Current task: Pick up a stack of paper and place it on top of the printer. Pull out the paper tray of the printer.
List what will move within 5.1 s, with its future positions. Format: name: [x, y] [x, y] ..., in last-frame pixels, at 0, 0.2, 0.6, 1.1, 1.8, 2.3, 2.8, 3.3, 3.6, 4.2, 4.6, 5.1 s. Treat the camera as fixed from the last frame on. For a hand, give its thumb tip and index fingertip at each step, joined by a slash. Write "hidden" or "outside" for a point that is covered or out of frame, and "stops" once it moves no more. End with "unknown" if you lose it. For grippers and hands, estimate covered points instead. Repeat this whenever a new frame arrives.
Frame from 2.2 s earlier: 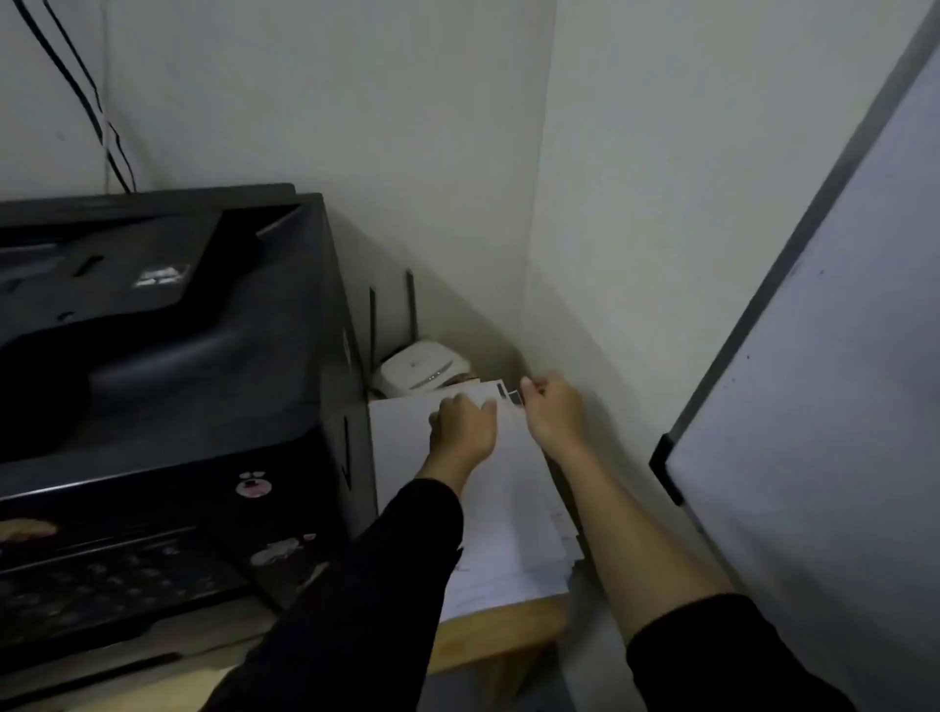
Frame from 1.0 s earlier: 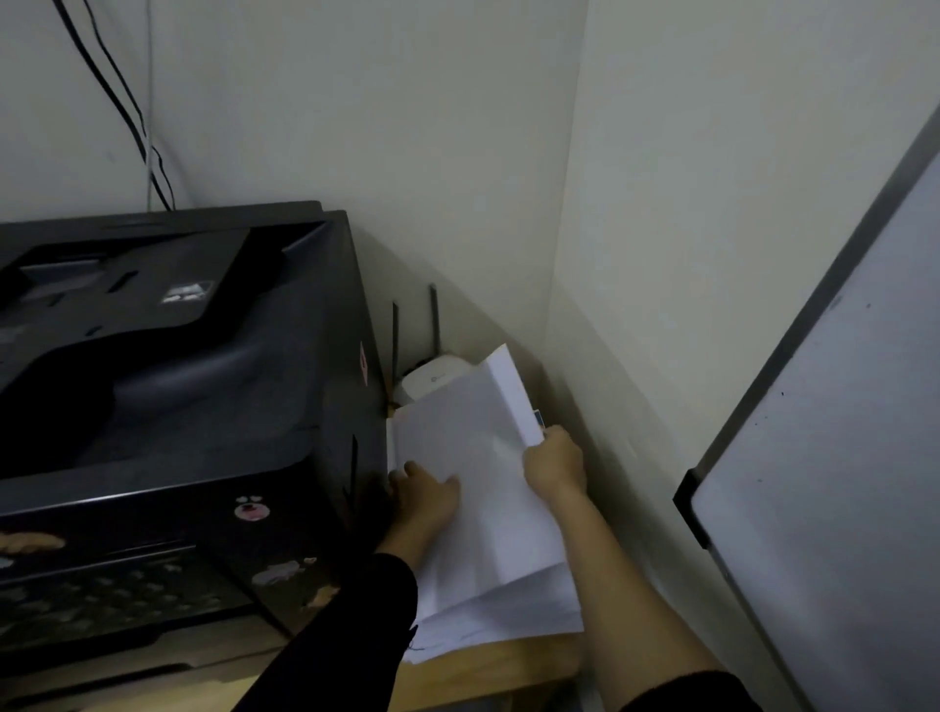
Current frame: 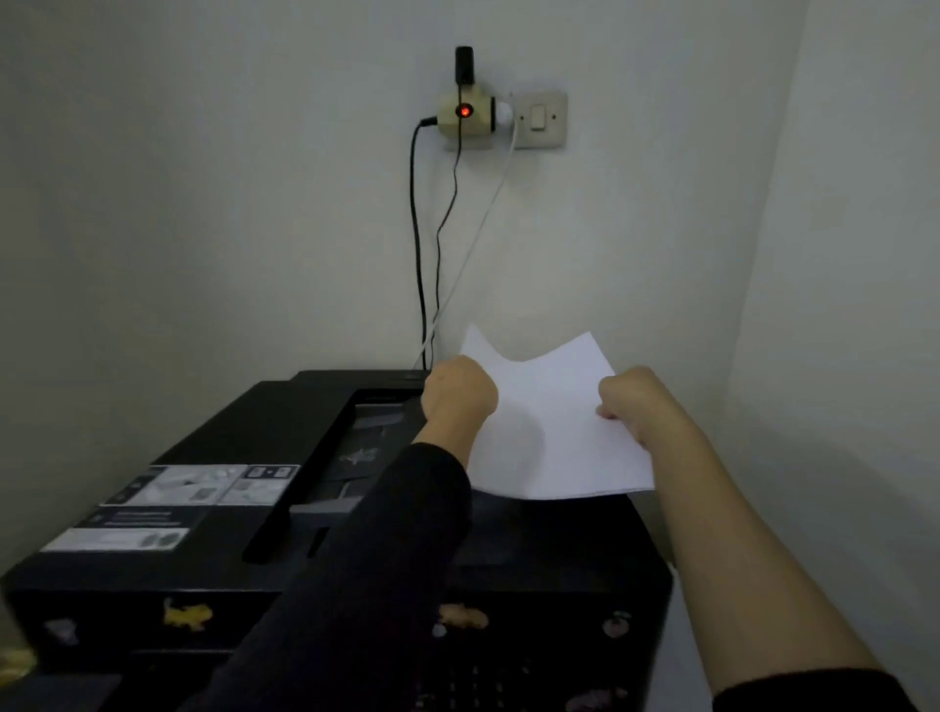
stack of white paper: [546, 426] [437, 414] [285, 304] [274, 307] [260, 294] [259, 445] [250, 438] [242, 446] stops
left hand: [466, 384]/[461, 385] [359, 385]/[361, 392] [218, 298]/[196, 289] [212, 344]/[200, 333] [181, 343]/[164, 320] [177, 413]/[188, 426] [170, 421]/[149, 396] [230, 612]/[216, 548] outside outside outside outside
right hand: [606, 401]/[609, 400] [500, 380]/[502, 381] [368, 332]/[378, 309] [345, 359]/[362, 332] [335, 350]/[350, 335] [319, 424]/[322, 424] [311, 422]/[324, 410] [315, 574]/[340, 536] outside outside outside outside

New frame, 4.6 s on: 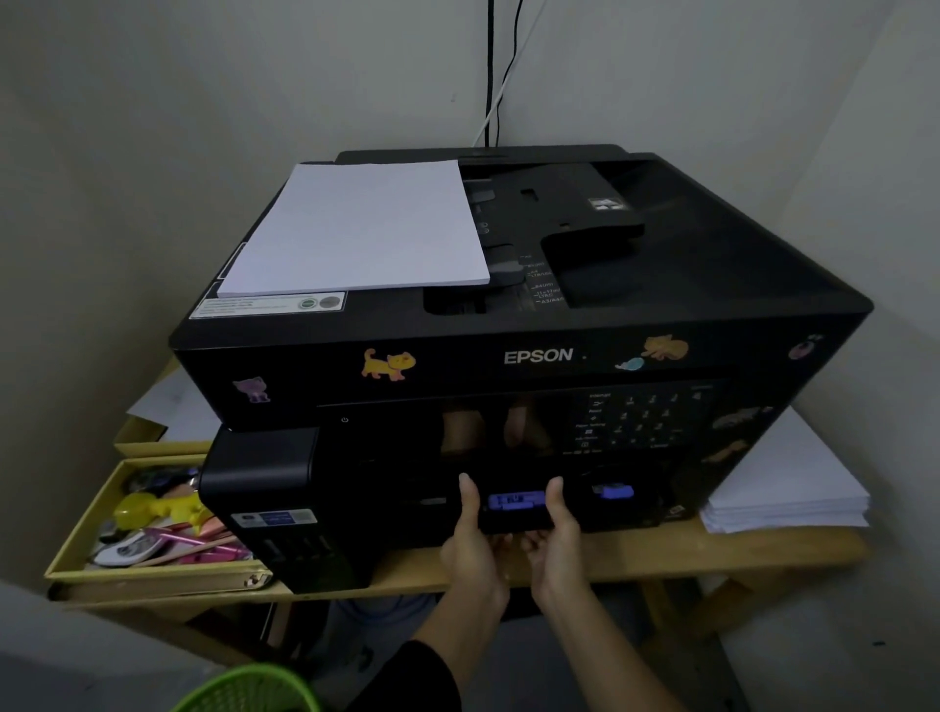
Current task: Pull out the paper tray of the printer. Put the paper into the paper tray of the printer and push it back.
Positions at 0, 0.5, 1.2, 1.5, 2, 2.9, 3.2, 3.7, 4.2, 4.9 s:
stack of white paper: [364, 225] [364, 225] [364, 225] [364, 225] [364, 225] [364, 225] [364, 225] [364, 225] [371, 221] [390, 186]
black paper tray with blue guides: [514, 508] [512, 504] [519, 526] [523, 553] [531, 596] [521, 590] [502, 564] stops
left hand: [475, 476]/[504, 494] [509, 518]/[500, 520] [516, 575]/[488, 567] [536, 664]/[502, 649] outside outside outside [395, 292]/[371, 273] [353, 253]/[343, 259] [307, 188]/[298, 197]
right hand: [549, 478]/[526, 487] [534, 507]/[559, 496] [550, 571]/[557, 576] [571, 666]/[591, 677] outside outside outside [501, 243]/[508, 244] [462, 216]/[463, 215] [487, 175]/[482, 175]

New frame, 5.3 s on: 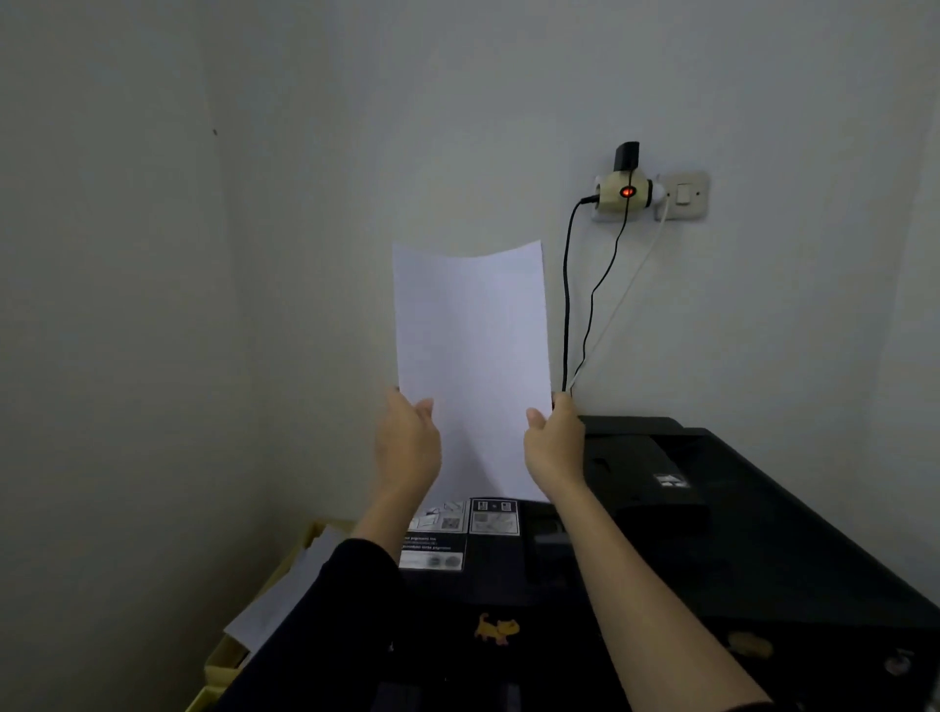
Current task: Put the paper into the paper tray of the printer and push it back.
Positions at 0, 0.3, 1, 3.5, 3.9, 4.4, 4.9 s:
stack of white paper: [473, 374] [477, 381] [549, 464] outside outside outside outside
left hand: [422, 399]/[400, 398] [416, 426]/[398, 414] [441, 494]/[449, 458] outside outside outside outside
right hand: [538, 410]/[545, 397] [539, 434]/[546, 424] [663, 518]/[662, 527] outside outside outside outside

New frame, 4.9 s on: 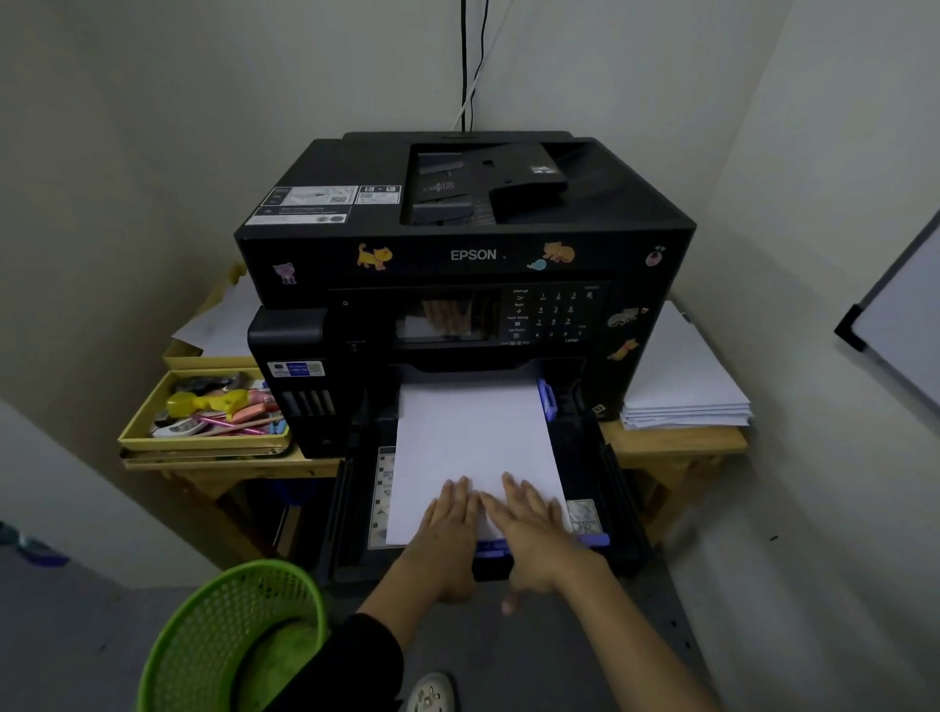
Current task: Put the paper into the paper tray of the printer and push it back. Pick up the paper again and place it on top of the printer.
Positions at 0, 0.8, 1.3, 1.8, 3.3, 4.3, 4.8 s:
stack of white paper: [474, 455] [468, 393] [468, 393] [468, 393] hidden hidden hidden
stack of white paper: [680, 366] [680, 366] [680, 366] [680, 366] [680, 366] [680, 366] [674, 320]
black paper tray with blue guides: [482, 492] [477, 423] [474, 420] [473, 404] [465, 407] stops
left hand: [469, 586]/[473, 480] [446, 437]/[444, 387] [448, 405]/[389, 446] [429, 367]/[394, 421] [567, 399]/[566, 404] [654, 378]/[649, 374] [663, 357]/[641, 352]
right hand: [510, 598]/[482, 484] [501, 435]/[490, 385] [515, 411]/[580, 428] [520, 356]/[559, 413] [621, 392]/[625, 393] [696, 368]/[715, 373] [729, 319]/[728, 325]

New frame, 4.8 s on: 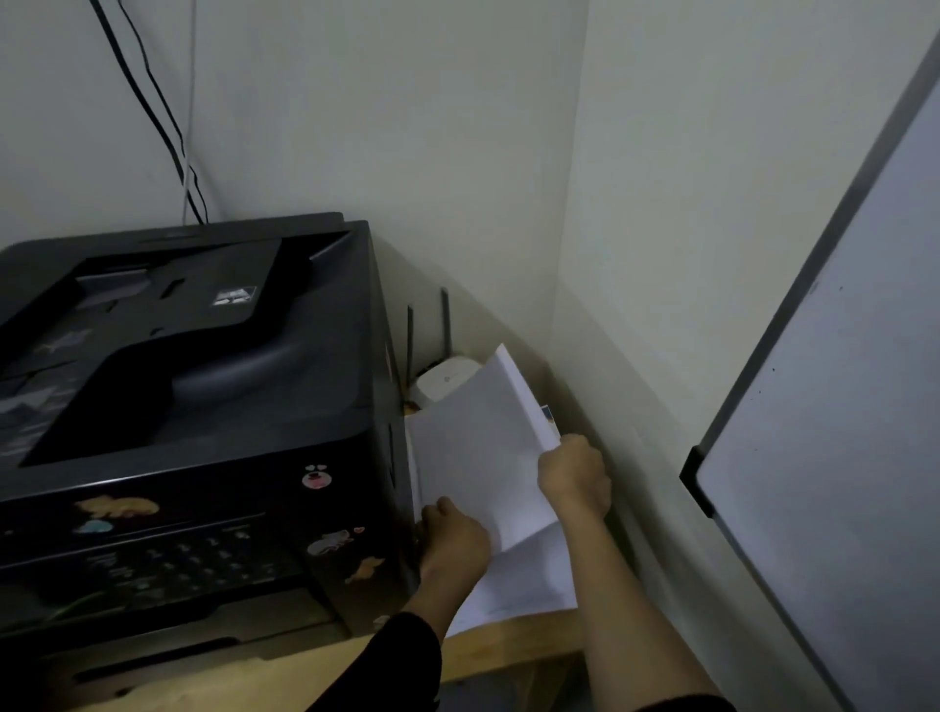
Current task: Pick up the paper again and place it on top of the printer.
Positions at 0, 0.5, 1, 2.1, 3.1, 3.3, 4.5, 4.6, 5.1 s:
stack of white paper: [482, 462] [518, 352] [265, 253] outside outside outside outside stops
left hand: [467, 524]/[449, 506] [464, 372]/[432, 352] [163, 280]/[167, 276] outside outside outside outside outside [97, 669]/[142, 676]
right hand: [553, 453]/[559, 455] [597, 400]/[592, 404] [385, 305]/[390, 309] outside outside outside outside outside [202, 650]/[242, 653]

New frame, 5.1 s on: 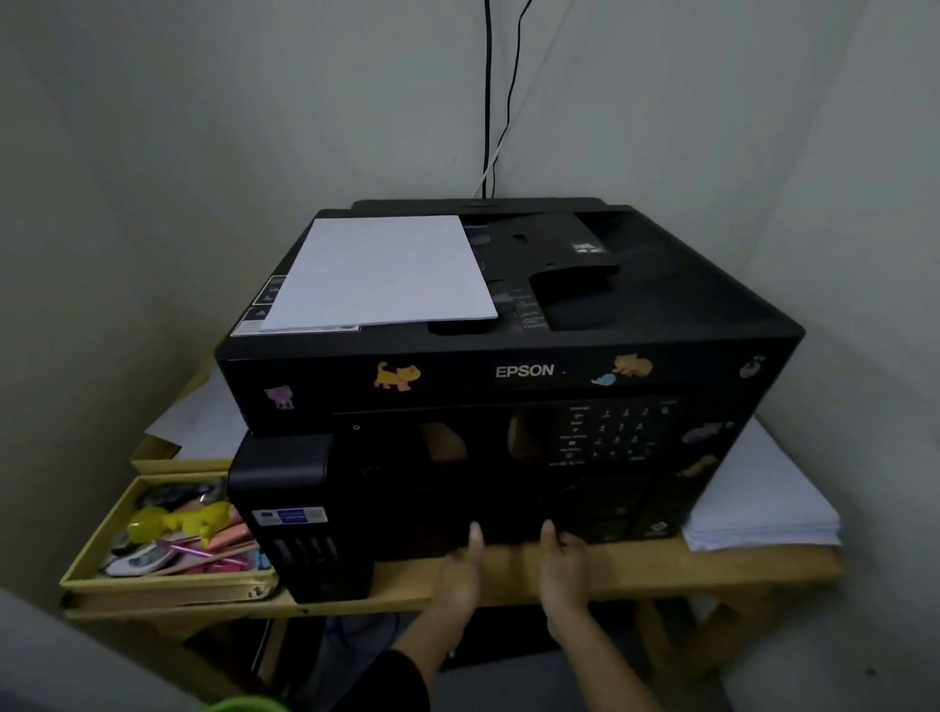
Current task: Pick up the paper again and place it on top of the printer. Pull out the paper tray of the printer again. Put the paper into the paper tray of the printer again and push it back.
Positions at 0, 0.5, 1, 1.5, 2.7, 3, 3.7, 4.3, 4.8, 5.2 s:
black paper tray with blue guides: [507, 534] [503, 532] [503, 547] [504, 545] [515, 588] [513, 580] [521, 639] [538, 706] outside outside
left hand: [482, 518]/[470, 543] [451, 503]/[472, 521] [446, 505]/[482, 525] [488, 533]/[465, 573] [488, 646]/[447, 564] [471, 630]/[443, 558] outside/[439, 649] outside outside outside
right hand: [548, 520]/[553, 536] [547, 511]/[536, 518] [554, 503]/[538, 531] [518, 541]/[531, 540] [527, 610]/[553, 550] [529, 597]/[550, 543] [547, 709]/[568, 643] outside outside outside

